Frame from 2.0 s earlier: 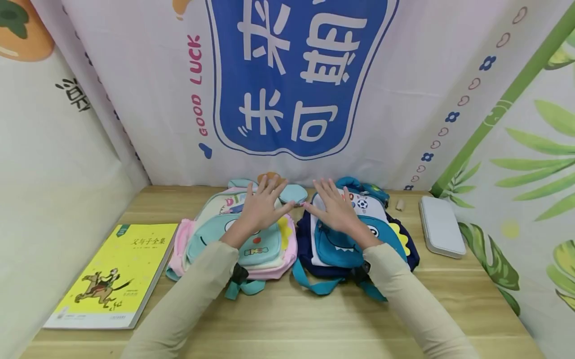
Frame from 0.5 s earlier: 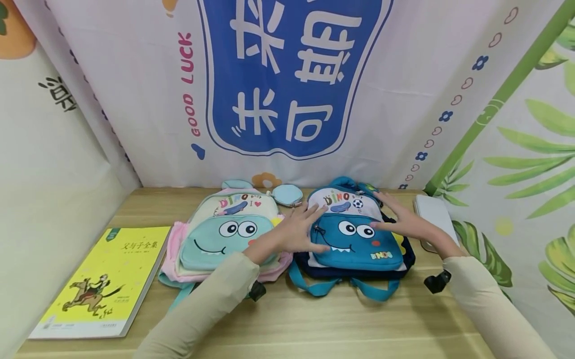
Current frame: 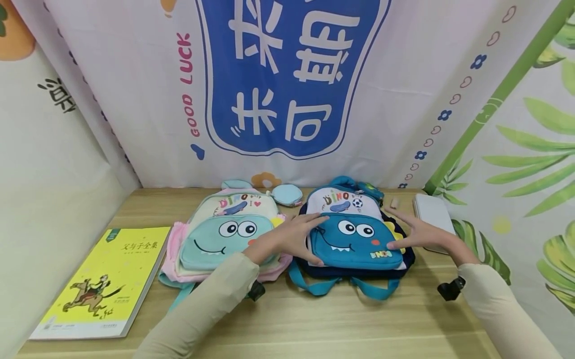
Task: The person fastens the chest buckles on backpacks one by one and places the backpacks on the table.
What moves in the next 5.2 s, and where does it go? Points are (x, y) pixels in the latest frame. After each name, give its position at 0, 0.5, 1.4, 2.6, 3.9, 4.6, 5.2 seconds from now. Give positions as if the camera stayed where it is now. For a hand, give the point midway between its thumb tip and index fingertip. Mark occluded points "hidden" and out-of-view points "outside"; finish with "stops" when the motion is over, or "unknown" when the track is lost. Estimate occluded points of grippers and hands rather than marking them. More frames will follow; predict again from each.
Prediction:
navy and teal dinosaur backpack: (350, 232) (350, 232) (350, 232) (353, 231) (351, 222) (351, 217) (355, 213)
right hand: (378, 224) (382, 234) (385, 238) (390, 230) (380, 201) (364, 185) (354, 176)

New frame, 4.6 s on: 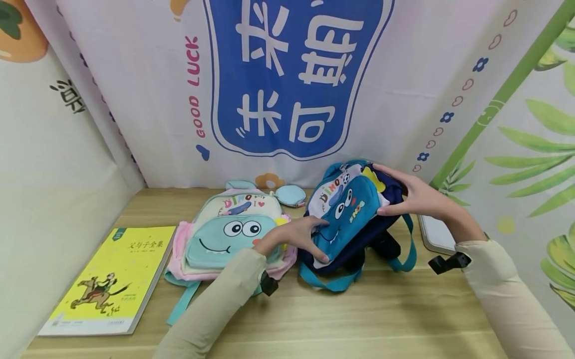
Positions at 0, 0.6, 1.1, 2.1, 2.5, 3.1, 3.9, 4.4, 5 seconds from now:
navy and teal dinosaur backpack: (355, 216) (359, 212) (359, 211) (344, 211) (344, 211) (339, 211) (326, 209) (320, 210) (321, 219)
left hand: (320, 239) (332, 238) (335, 237) (314, 187) (320, 165) (319, 171) (299, 176) (286, 178) (283, 189)
right hand: (367, 185) (358, 176) (341, 172) (317, 171) (319, 170) (319, 173) (343, 193) (350, 216) (346, 240)

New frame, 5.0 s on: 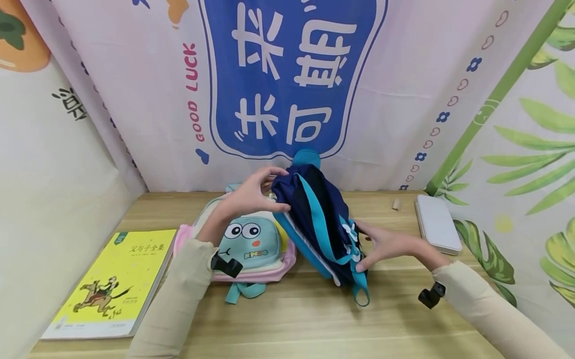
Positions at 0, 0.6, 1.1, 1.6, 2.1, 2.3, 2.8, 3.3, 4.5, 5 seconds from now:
navy and teal dinosaur backpack: (318, 219) (321, 223) (331, 228) (343, 230) (347, 229) (348, 229) (351, 230) stops
left hand: (280, 190) (282, 202) (289, 215) (297, 229) (302, 236) (304, 238) (307, 242) (304, 246) (354, 232) (356, 237)
right hand: (344, 240) (345, 246) (358, 248) (368, 247) (371, 244) (371, 243) (370, 243) (363, 246) stops

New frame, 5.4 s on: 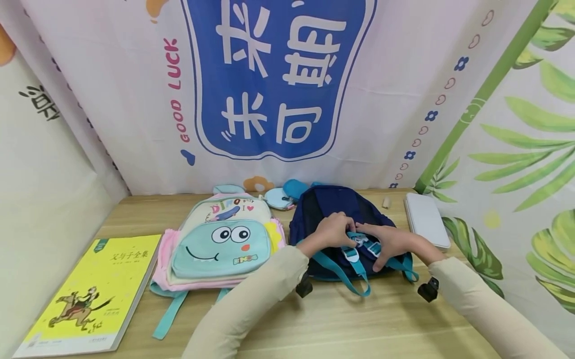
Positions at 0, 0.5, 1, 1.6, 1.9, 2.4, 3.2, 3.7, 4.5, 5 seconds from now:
left hand: (347, 239) (343, 238) (336, 239) (328, 240) (325, 239) (324, 238) (324, 238) (323, 238) (330, 235) (333, 234)
right hand: (355, 246) (355, 245) (355, 246) (354, 248) (354, 248) (357, 246) (343, 247) (342, 245) (354, 230) (351, 228)

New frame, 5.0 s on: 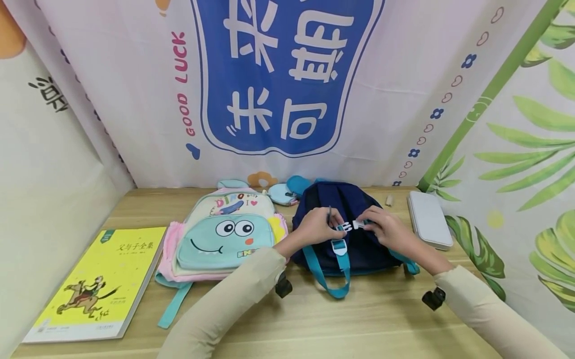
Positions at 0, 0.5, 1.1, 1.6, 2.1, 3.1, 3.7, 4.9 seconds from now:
right hand: (354, 224) (350, 226) (349, 228) (348, 229) (347, 230) stops

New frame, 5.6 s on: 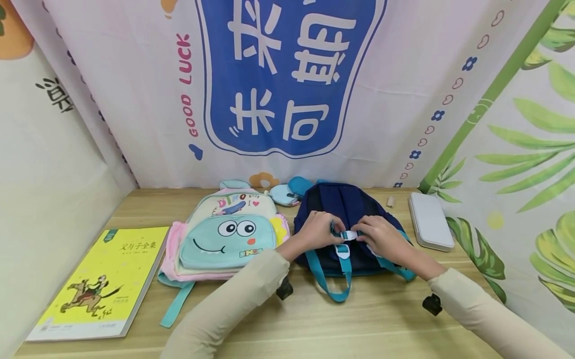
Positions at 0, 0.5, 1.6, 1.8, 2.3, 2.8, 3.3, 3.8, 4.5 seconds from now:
left hand: (337, 236) (337, 237) (289, 214) (269, 213) (231, 219) (209, 231) (197, 239) (190, 242) (190, 244)
right hand: (346, 234) (346, 237) (314, 214) (301, 213) (271, 220) (263, 234) (269, 241) stops

